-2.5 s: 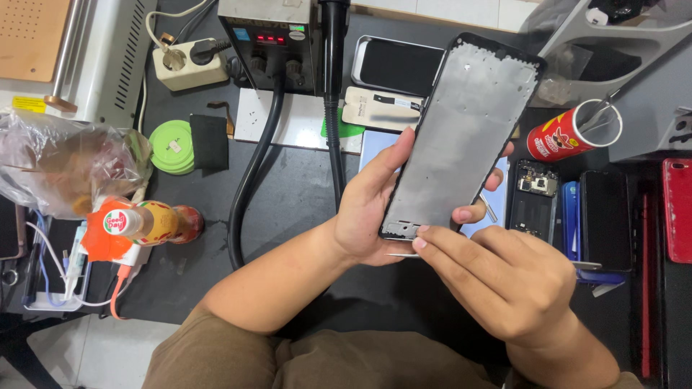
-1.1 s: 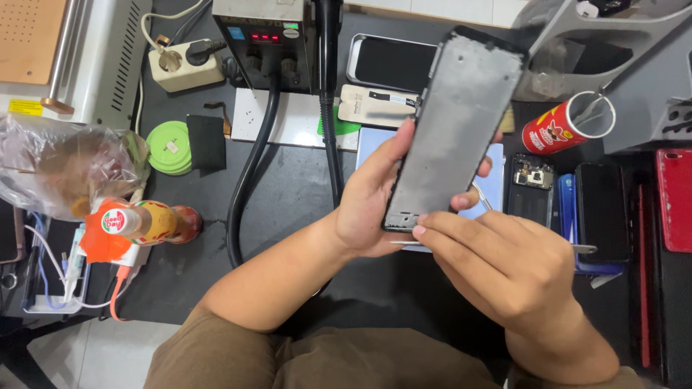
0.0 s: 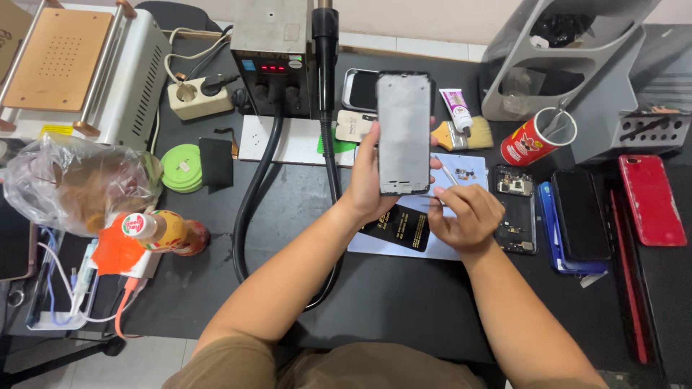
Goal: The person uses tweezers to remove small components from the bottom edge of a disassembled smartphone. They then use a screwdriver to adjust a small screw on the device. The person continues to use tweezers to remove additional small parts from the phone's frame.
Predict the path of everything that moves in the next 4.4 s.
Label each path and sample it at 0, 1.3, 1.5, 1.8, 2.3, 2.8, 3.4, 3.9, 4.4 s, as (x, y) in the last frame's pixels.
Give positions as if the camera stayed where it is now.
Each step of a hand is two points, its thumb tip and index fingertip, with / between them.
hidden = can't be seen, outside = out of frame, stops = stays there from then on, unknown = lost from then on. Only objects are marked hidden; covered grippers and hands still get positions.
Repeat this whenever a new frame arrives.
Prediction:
phone frame with grey metal plate: (404, 133) (402, 159) (401, 160) (402, 161) (401, 163) (406, 163) (407, 164) (406, 162) (408, 172)
metal tweezers: (452, 202) (443, 183) (443, 184) (443, 185) (442, 185) (441, 187) (440, 187) (441, 183) (448, 186)
left hand: (374, 119)/(431, 119) (376, 144)/(425, 155) (377, 145)/(424, 156) (379, 147)/(424, 159) (377, 149)/(422, 163) (383, 152)/(420, 159) (383, 151)/(421, 156) (379, 148)/(421, 157) (382, 151)/(426, 159)
right hand: (434, 194)/(438, 189) (432, 183)/(440, 175) (432, 182)/(440, 173) (431, 182)/(438, 173) (430, 181)/(436, 173) (430, 182)/(437, 176) (431, 183)/(436, 176) (432, 181)/(438, 173) (437, 183)/(447, 174)

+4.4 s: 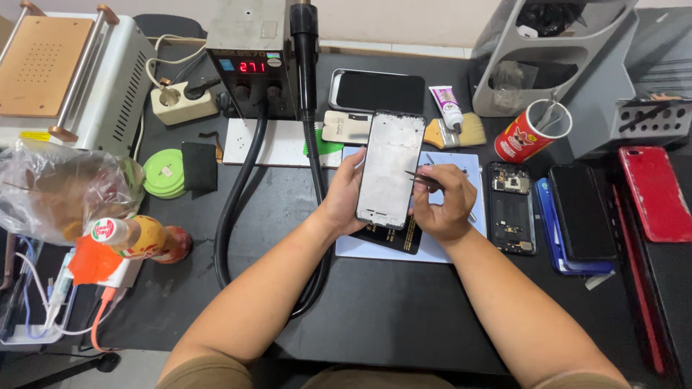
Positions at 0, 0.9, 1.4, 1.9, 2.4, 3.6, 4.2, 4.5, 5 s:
phone frame with grey metal plate: (390, 170) (384, 179) (392, 187) (392, 188) (391, 193) stops
metal tweezers: (429, 182) (426, 175) (424, 160) stops
left hand: (362, 149)/(408, 156) (357, 144)/(410, 154) (378, 151)/(416, 164) (379, 153)/(406, 149) (385, 156)/(418, 167) (385, 160)/(409, 152) (385, 158)/(416, 165) stops
right hand: (418, 179)/(426, 169) (419, 171)/(422, 164) (424, 165)/(422, 150) (423, 163)/(419, 148) stops

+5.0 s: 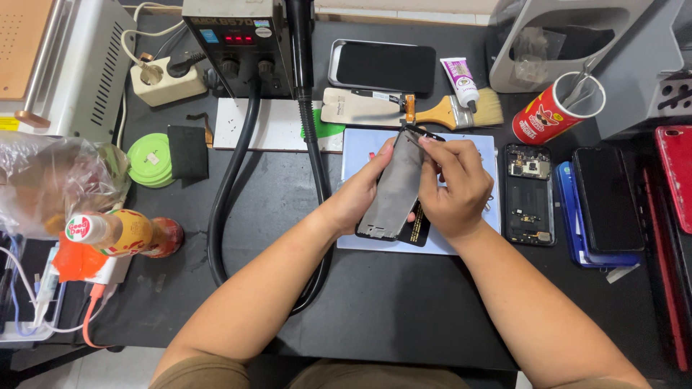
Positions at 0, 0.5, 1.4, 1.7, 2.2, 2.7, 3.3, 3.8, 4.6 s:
metal tweezers: (427, 149) (428, 151) (456, 171) (453, 172) (452, 170) (446, 167) (431, 171) stops
left hand: (387, 144)/(422, 148) (387, 149)/(414, 139) (373, 135)/(426, 149) (367, 135)/(419, 140) (367, 136)/(416, 142) (366, 135)/(420, 147) (353, 127)/(396, 109) (357, 128)/(402, 123) (359, 127)/(393, 121)
right hand: (429, 155)/(424, 140) (429, 154)/(425, 140) (443, 165)/(456, 155) (435, 168)/(453, 157) (436, 163)/(447, 153) (431, 160)/(438, 151) (425, 170)/(422, 156) stops

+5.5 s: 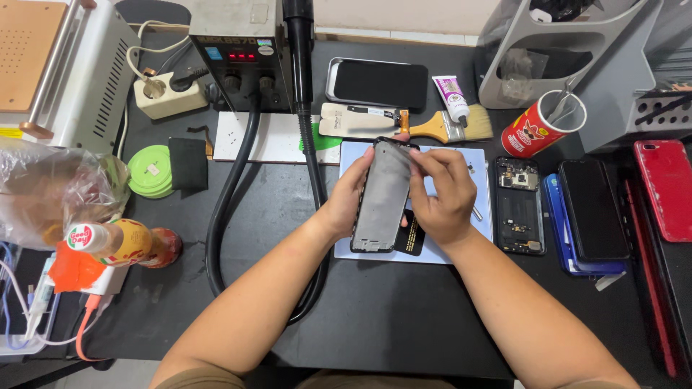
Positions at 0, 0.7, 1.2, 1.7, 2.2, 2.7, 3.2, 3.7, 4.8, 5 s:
phone frame with grey metal plate: (382, 197) (382, 199) (378, 204) (379, 201) (372, 184) (371, 171) (372, 166) (376, 170) (371, 164) (370, 164)
metal tweezers: (421, 162) (418, 164) (414, 170) (419, 170) (416, 168) (425, 168) (428, 167) (432, 166) (449, 193) (450, 191)
left hand: (368, 146)/(408, 137) (372, 147)/(414, 145) (375, 148)/(418, 163) (369, 149)/(410, 156) (346, 140)/(396, 145) (336, 135)/(394, 139) (341, 131)/(401, 137) (343, 138)/(405, 149) (339, 131)/(397, 140) (337, 133)/(394, 140)
right hand: (414, 165)/(416, 152) (414, 166)/(415, 155) (407, 172)/(408, 163) (414, 171)/(418, 159) (414, 172)/(416, 159) (416, 168)/(426, 156) (425, 169)/(421, 160) (426, 168)/(421, 158) (411, 189)/(407, 180) (411, 189)/(410, 182)

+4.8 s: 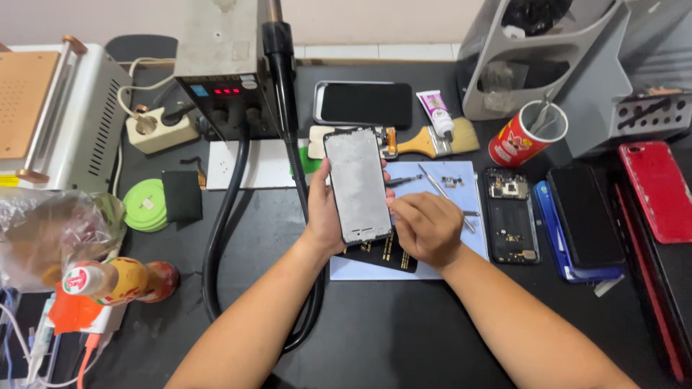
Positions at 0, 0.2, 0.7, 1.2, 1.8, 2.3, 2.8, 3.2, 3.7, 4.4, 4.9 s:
phone frame with grey metal plate: (358, 186) (357, 187) (356, 186) (356, 188) (356, 189) (354, 188) (348, 186) (343, 188) (399, 220) (381, 274) (373, 267)
metal tweezers: (435, 212) (435, 210) (432, 214) (425, 214) (427, 215) (428, 221) (406, 230) (407, 232) (487, 202) (414, 257) (400, 249)
left hand: (324, 157)/(381, 161) (322, 158)/(379, 161) (322, 158)/(378, 162) (320, 159)/(378, 162) (321, 161)/(380, 164) (320, 166)/(380, 163) (321, 178)/(366, 163) (315, 180)/(360, 165) (393, 253)/(373, 198) (379, 290)/(388, 266) (371, 290)/(381, 259)
right hand: (398, 210)/(393, 201) (397, 209)/(395, 204) (387, 216)/(391, 214) (404, 212)/(403, 209) (398, 205)/(402, 204) (379, 230)/(379, 209) (349, 248)/(343, 223) (361, 246)/(355, 229) (480, 204)/(475, 191) (409, 261)/(399, 247) (404, 263)/(387, 245)

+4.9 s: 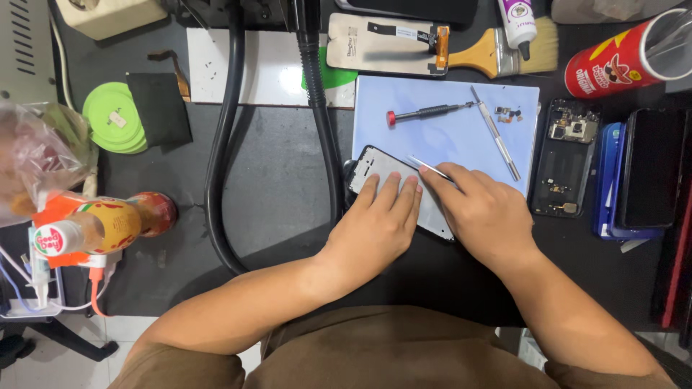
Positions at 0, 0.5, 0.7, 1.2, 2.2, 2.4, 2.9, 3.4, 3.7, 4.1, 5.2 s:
phone frame with grey metal plate: (402, 194) (404, 197) (404, 199) (403, 199) (405, 200) (405, 201) (407, 200) (407, 200) (415, 207) (410, 204) (437, 186)
metal tweezers: (441, 176) (442, 180) (440, 180) (437, 181) (430, 181) (430, 182) (430, 182) (428, 180) (426, 175) (447, 180) (480, 175)
left hand: (397, 220)/(414, 186) (398, 221)/(414, 188) (399, 223)/(413, 188) (399, 225)/(413, 190) (399, 225)/(405, 204) (399, 225)/(404, 202) (398, 224)/(405, 200) (398, 224)/(402, 203) (406, 235)/(409, 213) (398, 221)/(412, 191) (373, 250)/(382, 217)
right hand: (441, 193)/(425, 170) (443, 197)/(425, 174) (443, 200)/(424, 177) (440, 200)/(422, 176) (432, 200)/(411, 174) (434, 201)/(412, 174) (437, 204)/(419, 177) (431, 201)/(413, 176) (432, 197)/(413, 172) (443, 190)/(433, 177) (447, 227)/(475, 156)

